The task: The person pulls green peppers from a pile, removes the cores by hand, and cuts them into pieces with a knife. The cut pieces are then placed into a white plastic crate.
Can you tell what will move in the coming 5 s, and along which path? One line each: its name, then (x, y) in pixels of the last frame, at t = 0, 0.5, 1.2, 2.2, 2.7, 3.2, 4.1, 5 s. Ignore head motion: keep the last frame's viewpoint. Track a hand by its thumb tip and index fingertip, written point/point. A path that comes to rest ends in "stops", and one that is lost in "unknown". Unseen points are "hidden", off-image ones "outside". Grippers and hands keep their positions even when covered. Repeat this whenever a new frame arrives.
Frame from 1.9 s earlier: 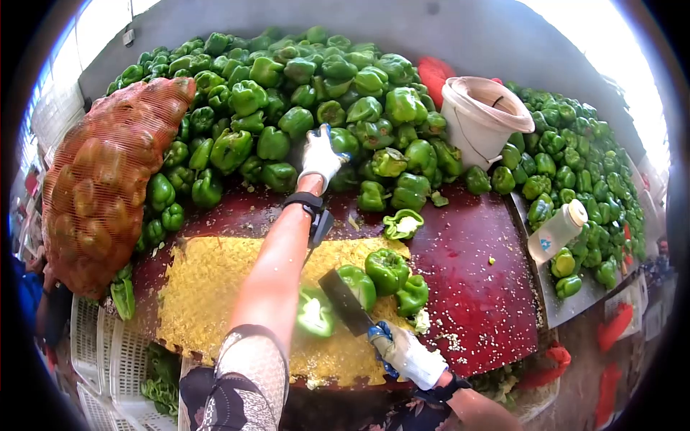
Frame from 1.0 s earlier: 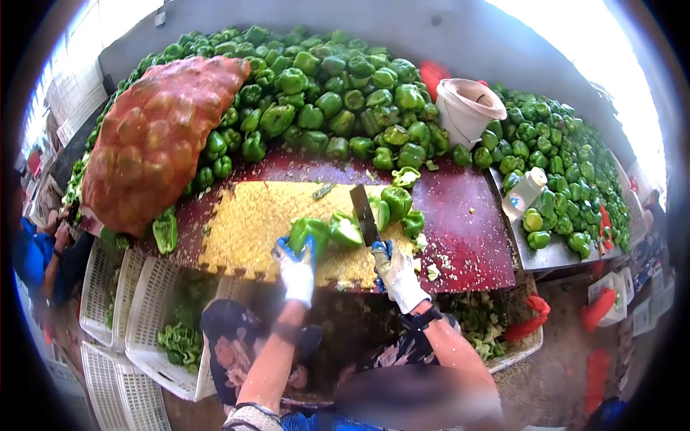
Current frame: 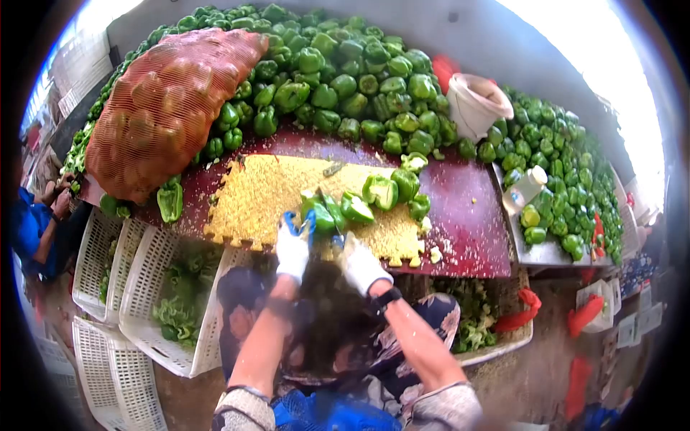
cleaver knife: (329, 219) (322, 208) (377, 203) (442, 220) stops
large green bell pepper: (317, 214) (304, 212) (298, 217) (341, 220) (356, 224) (363, 229) (329, 247) hidden
green pepper half: hidden (324, 202) (324, 202) (324, 202) (324, 202) (324, 202) (324, 202) (314, 226)
left hand: (308, 215)/(294, 212) (316, 209)/(295, 191) (294, 214)/(289, 197) (353, 244)/(340, 199) (360, 240)/(354, 203) (361, 246)/(358, 211) (320, 261)/(324, 240) (287, 200)/(320, 200)
right hand: (339, 251)/(348, 238) (328, 221)/(337, 231) (388, 233)/(392, 230) (354, 227)/(357, 197) (374, 207)/(373, 196) (427, 239)/(431, 216) (393, 232)/(398, 221) (331, 212)/(323, 193)

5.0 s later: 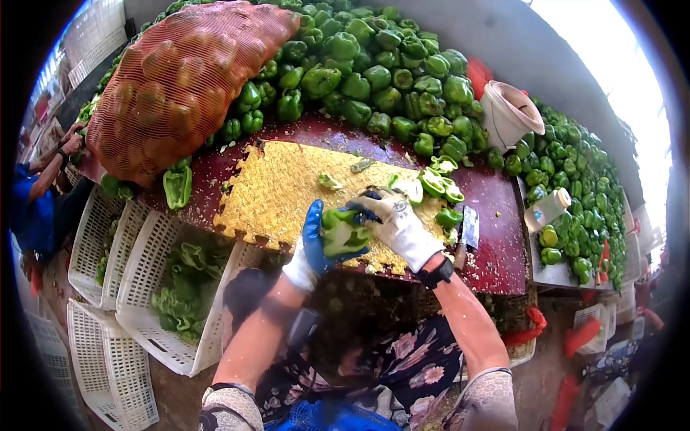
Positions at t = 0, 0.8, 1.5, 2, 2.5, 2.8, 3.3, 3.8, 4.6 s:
green pepper half: (343, 231) (358, 241) (308, 228) hidden hidden hidden hidden hidden hidden
green pepper half: (377, 193) (377, 193) (377, 193) (383, 209) (369, 208) (363, 210) (364, 226) (356, 231) (361, 228)
left hand: (317, 200)/(352, 203) (366, 230)/(377, 216) (268, 212)/(300, 193) (307, 202)/(325, 204) (360, 215)/(353, 208) (362, 216)/(357, 213) (353, 211)/(367, 208) (353, 225)/(364, 225) (358, 228)/(369, 223)
right hand: (365, 219)/(358, 197) (363, 268)/(358, 245) (465, 271)/(477, 249) (388, 224)/(385, 209) (383, 219)/(392, 202) (376, 224)/(384, 203) (383, 229)/(396, 203) (373, 242)/(377, 211) (370, 258)/(373, 226)

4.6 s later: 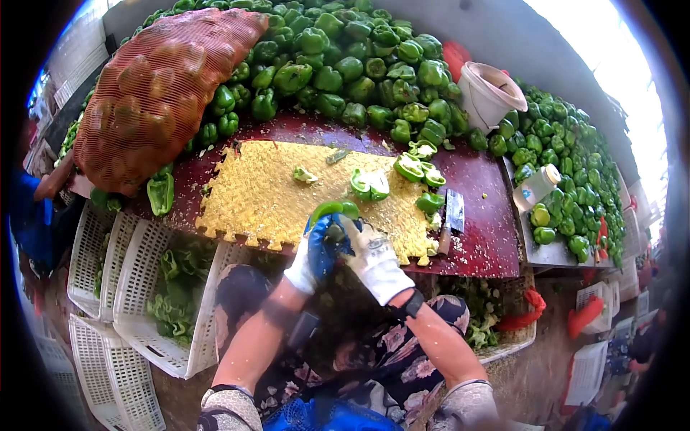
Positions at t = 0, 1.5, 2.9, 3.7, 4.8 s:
green pepper half: (334, 218) (156, 247) hidden hidden hidden
green pepper half: (370, 184) (370, 184) (332, 232) (333, 222) (339, 247)
left hand: (329, 218)/(341, 212) (207, 211)/(247, 178) (318, 217)/(333, 214) (320, 215)/(321, 209) (341, 226)/(348, 210)
right hand: (344, 248)/(344, 215) (393, 211)/(402, 179) (348, 210)/(345, 205) (354, 218)/(364, 196) (345, 258)/(339, 224)

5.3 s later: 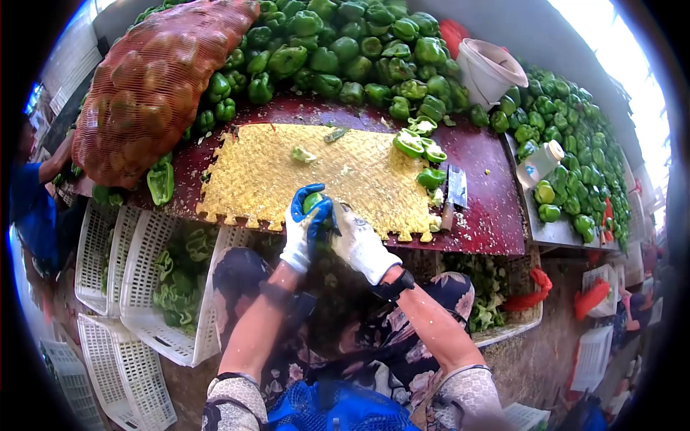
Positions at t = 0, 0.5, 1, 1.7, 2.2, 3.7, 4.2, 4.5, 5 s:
green pepper half: (317, 209) (318, 207) (331, 212) hidden hidden hidden hidden hidden hidden
green pepper half: (409, 143) (409, 143) (409, 143) (407, 141) (335, 201) (335, 200) (319, 197) (184, 192) hidden
left hand: (331, 201)/(323, 185) (331, 197)/(318, 183) (337, 193)/(331, 172) (245, 170)/(269, 161) (314, 175)/(337, 171) (326, 193)/(336, 182) (290, 178)/(309, 174) (168, 203)/(196, 170) (313, 189)/(322, 183)
right hand: (331, 234)/(334, 202) (340, 227)/(345, 210) (361, 206)/(368, 186) (410, 156)/(414, 144) (361, 205)/(350, 185) (334, 226)/(331, 194) (368, 196)/(383, 179) (470, 238)/(477, 211) (431, 178)/(435, 162)

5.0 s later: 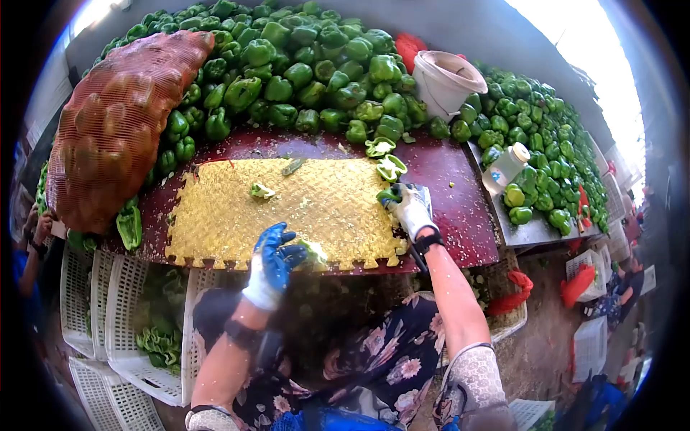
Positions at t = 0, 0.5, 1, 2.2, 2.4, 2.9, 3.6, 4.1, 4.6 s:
small green pepper half: (388, 196) (333, 201) (328, 202) (290, 235) (287, 228) (287, 233) (141, 225) (152, 238) (152, 238)
green pepper half: (391, 168) (391, 168) (391, 168) (391, 168) (391, 168) (391, 168) (391, 168) (391, 169) (322, 233)
pale pepper core: (313, 254) (313, 254) (313, 254) (313, 254) (313, 254) (313, 254) (372, 242) hidden hidden
left hand: (272, 228)/(281, 220) (284, 226)/(284, 218) (276, 218)/(277, 207) (270, 220)/(288, 210) (273, 225)/(287, 214) (261, 225)/(276, 211) (160, 210)/(187, 187) (243, 203)/(261, 191) (286, 217)/(309, 221)
right hand: (392, 201)/(394, 184) (347, 199)/(360, 180) (335, 202)/(330, 194) (284, 254)/(285, 228) (290, 252)/(286, 226) (299, 227)/(298, 215) (362, 242)/(359, 221) (396, 185)/(402, 172) (353, 234)/(338, 220)

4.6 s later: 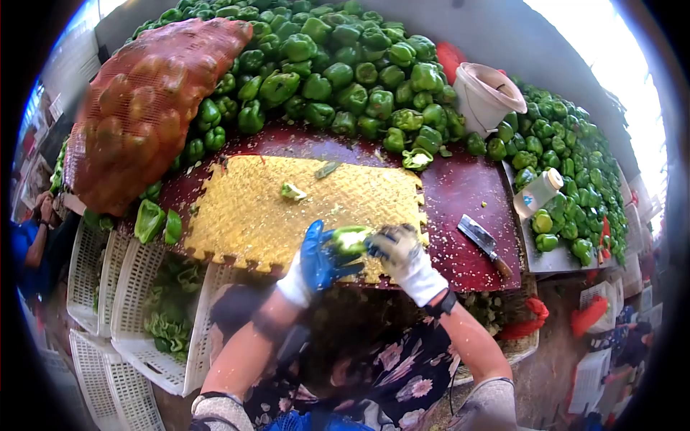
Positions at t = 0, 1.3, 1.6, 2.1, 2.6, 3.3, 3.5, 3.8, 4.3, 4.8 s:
green pepper half: (351, 242) (326, 240) (325, 237) (320, 247) (329, 243) (337, 237) (346, 235) (373, 231) (335, 240) (171, 212)
left hand: (317, 224)/(341, 230) (313, 232)/(321, 218) (328, 244)/(336, 232) (322, 251)/(330, 244) (330, 246)/(326, 222) (339, 237)/(342, 229) (339, 246)/(344, 239) (344, 244)/(350, 238) (326, 231)/(325, 213) (230, 202)/(254, 183)
right hand: (385, 249)/(371, 233) (337, 236)/(351, 220) (339, 248)/(342, 218) (339, 259)/(336, 229) (338, 248)/(343, 224) (348, 243)/(353, 217) (363, 234)/(366, 214) (386, 226)/(388, 214) (364, 210)/(367, 190) (421, 162)/(421, 151)

